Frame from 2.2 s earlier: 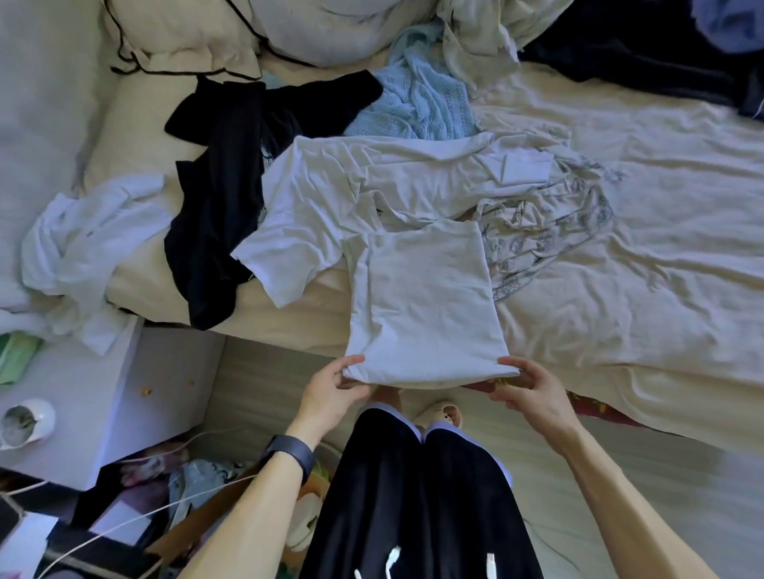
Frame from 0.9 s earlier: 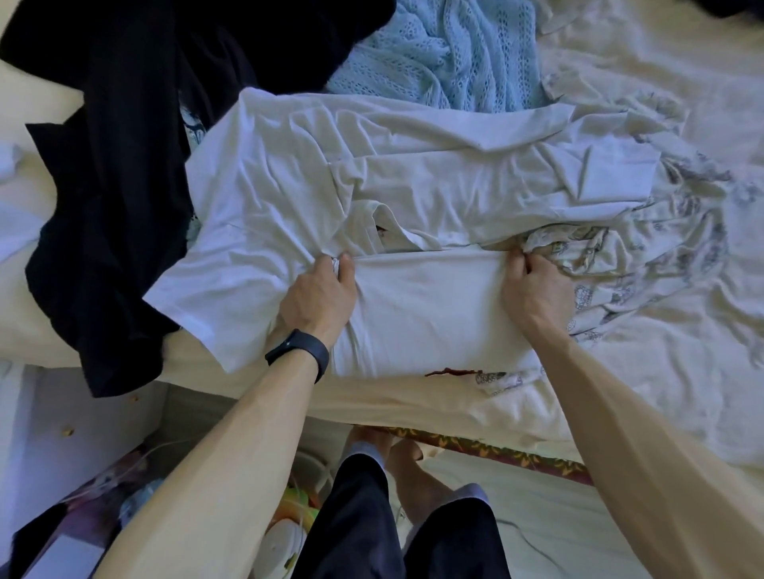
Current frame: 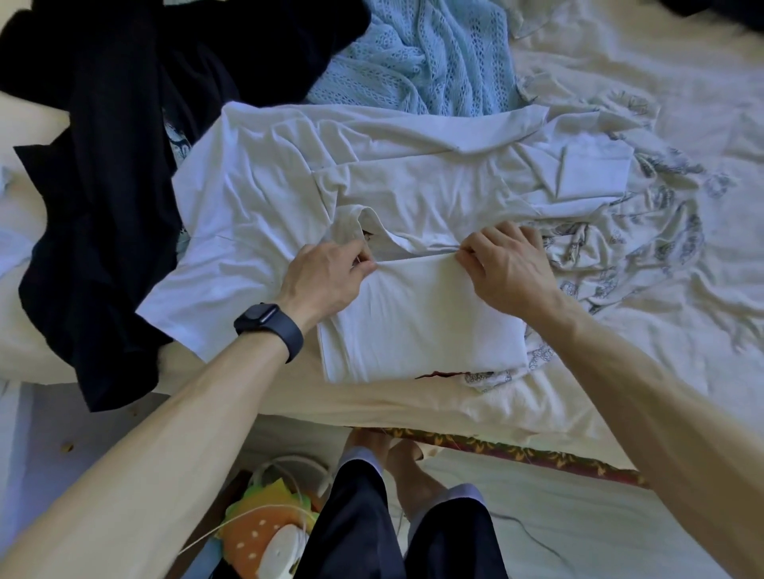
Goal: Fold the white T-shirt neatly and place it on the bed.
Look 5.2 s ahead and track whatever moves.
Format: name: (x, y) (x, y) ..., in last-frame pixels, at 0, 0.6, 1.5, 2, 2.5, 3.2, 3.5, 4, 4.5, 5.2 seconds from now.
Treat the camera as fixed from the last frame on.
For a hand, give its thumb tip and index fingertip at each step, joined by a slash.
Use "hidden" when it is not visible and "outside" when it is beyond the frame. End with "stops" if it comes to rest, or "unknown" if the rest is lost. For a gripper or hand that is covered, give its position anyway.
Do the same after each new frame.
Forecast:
white T-shirt with dark red print: (420, 318) (419, 314) (418, 315) (419, 316) (425, 317) (455, 328) (494, 339) outside hidden hidden
left hand: (370, 254)/(363, 260) (411, 317)/(410, 274) (375, 309)/(365, 263) (357, 331)/(333, 334) (366, 328)/(345, 323) (382, 338)/(357, 294) (399, 290)/(386, 255) unknown
right hand: (465, 249)/(474, 254) (430, 296)/(436, 257) (456, 295)/(493, 257) (497, 316)/(514, 305) (494, 297)/(504, 303) (546, 329)/(547, 311) (593, 357)/(594, 321) outside unknown

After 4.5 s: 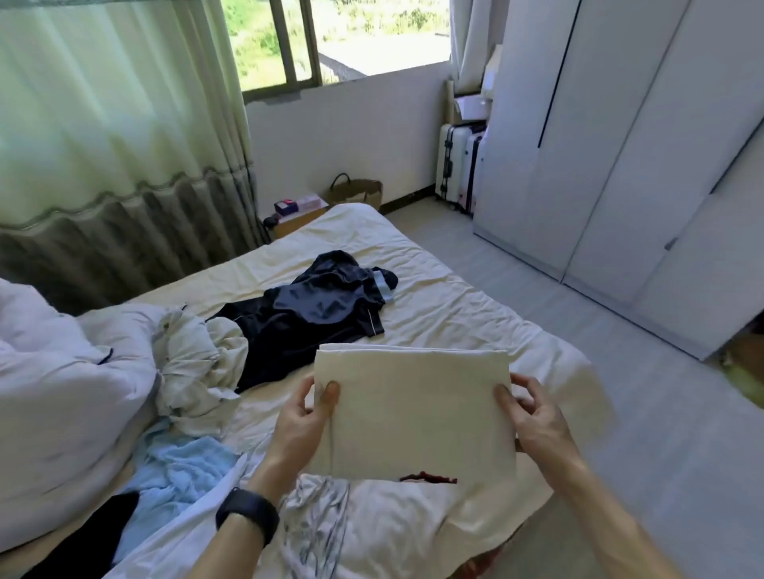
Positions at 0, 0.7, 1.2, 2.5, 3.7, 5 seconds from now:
white T-shirt with dark red print: (414, 414) (658, 357) (698, 311) (591, 285) (513, 299) (505, 310)
left hand: (337, 382)/(338, 380) (571, 326)/(560, 314) (616, 297)/(608, 292) (564, 326)/(559, 333) (528, 339)/(528, 341) (521, 318)/(501, 328)
right hand: (497, 386)/(497, 378) (741, 349)/(748, 339) (761, 314)/outside (572, 263)/(567, 264) (484, 292)/(482, 292) (491, 313)/(475, 318)

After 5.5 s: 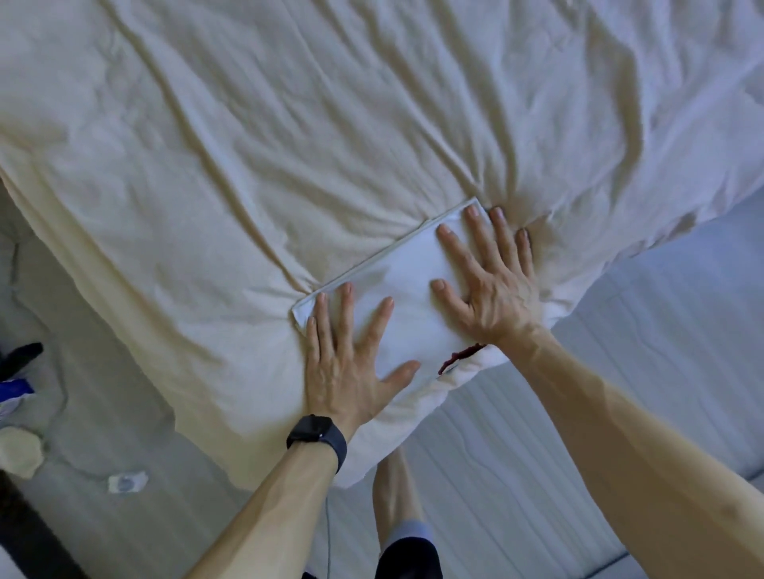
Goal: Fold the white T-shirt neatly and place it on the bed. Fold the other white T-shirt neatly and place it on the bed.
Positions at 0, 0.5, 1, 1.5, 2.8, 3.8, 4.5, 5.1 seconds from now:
white T-shirt with dark red print: (412, 304) (351, 370) (351, 370) hidden hidden hidden hidden hidden
left hand: (411, 359)/(382, 299) (202, 406)/(220, 362) unknown
right hand: (439, 276)/(449, 224) (390, 361)/(371, 307) unknown

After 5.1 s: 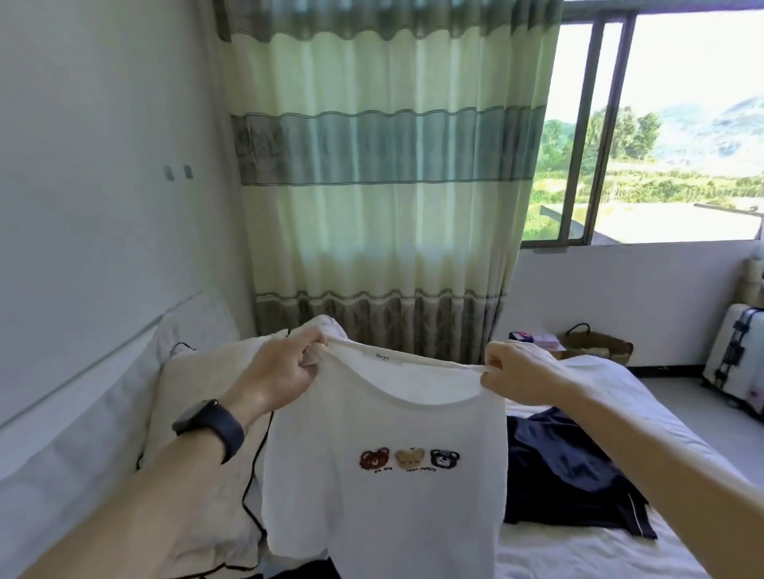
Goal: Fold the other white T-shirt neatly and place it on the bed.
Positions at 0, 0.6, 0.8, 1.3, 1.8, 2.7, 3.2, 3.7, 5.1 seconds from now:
white T-shirt with three bears: (406, 495) (391, 532) (383, 558) (382, 546) (367, 526) (369, 541) outside outside outside
left hand: (308, 355)/(317, 353) (254, 372)/(263, 382) (248, 388)/(250, 400) (295, 452)/(282, 442) (271, 405)/(253, 409) (235, 446)/(219, 442) (351, 537)/(355, 492) outside/(420, 559) outside
right hand: (488, 375)/(498, 373) (461, 389)/(471, 410) (465, 452)/(461, 459) (467, 427)/(502, 431) (472, 413)/(466, 412) (473, 400)/(483, 404) (417, 432)/(415, 432) (529, 434)/(532, 435) outside

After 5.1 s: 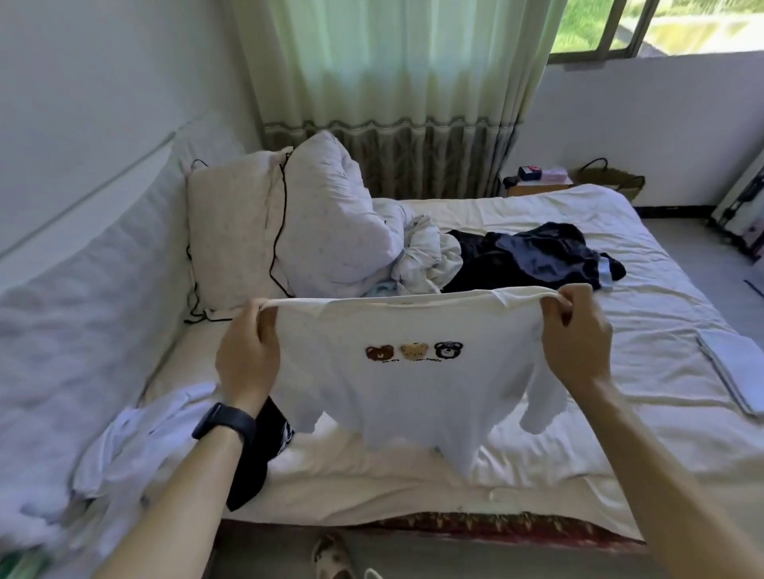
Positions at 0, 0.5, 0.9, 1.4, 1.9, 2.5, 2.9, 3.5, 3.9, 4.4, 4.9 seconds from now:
white T-shirt with three bears: (412, 382) (406, 414) (386, 368) (388, 370) (389, 376) (386, 377) (399, 367) (438, 361) (448, 355) stops
left hand: (264, 308)/(273, 312) (258, 280)/(241, 297) (310, 274)/(290, 295) (339, 321)/(330, 324) (353, 318)/(345, 324) (441, 363)/(441, 347) (450, 367)/(448, 350) (500, 351)/(496, 347) (505, 333)/(500, 325) (507, 329)/(505, 330) (514, 327)/(511, 319)
right hand: (555, 302)/(558, 308) (543, 285)/(550, 288) (477, 288)/(483, 293) (438, 315)/(443, 319) (426, 325)/(431, 329) (485, 356)/(490, 355) (515, 338)/(516, 346) (501, 361)/(502, 342) (517, 361)/(521, 361) (522, 358)/(521, 360) (517, 368)/(520, 380)

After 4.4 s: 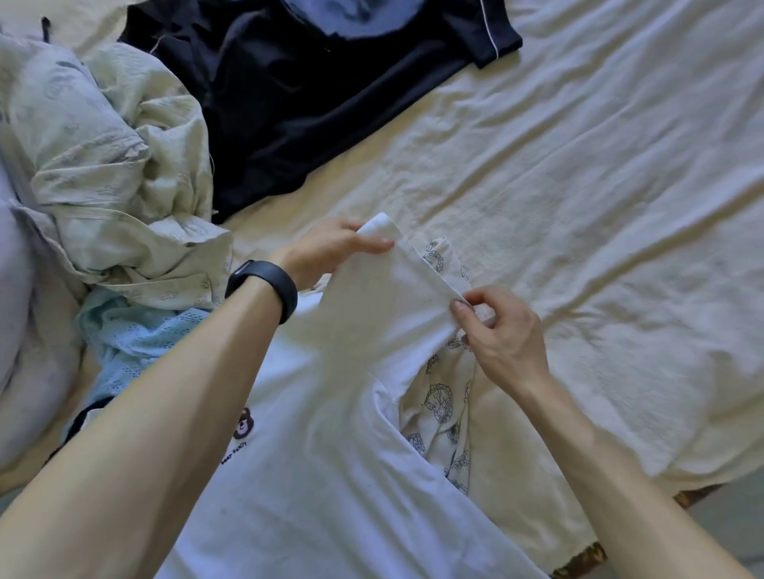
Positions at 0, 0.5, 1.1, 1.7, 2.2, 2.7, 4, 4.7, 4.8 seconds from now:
white T-shirt with three bears: (304, 460) (318, 452) (294, 482) outside (250, 540) (252, 527) (258, 513) outside outside
left hand: (389, 248)/(387, 248) (402, 224)/(383, 205) (364, 250)/(361, 239) (197, 495)/(207, 472) (261, 356)/(257, 356) (277, 335)/(272, 318) (289, 436)/(263, 406) outside outside
right hand: (457, 300)/(458, 307) (457, 318)/(473, 332) (447, 329)/(454, 325) (344, 509)/(361, 489) (354, 419)/(357, 417) (357, 411)/(371, 431) (307, 435)/(284, 392) outside outside

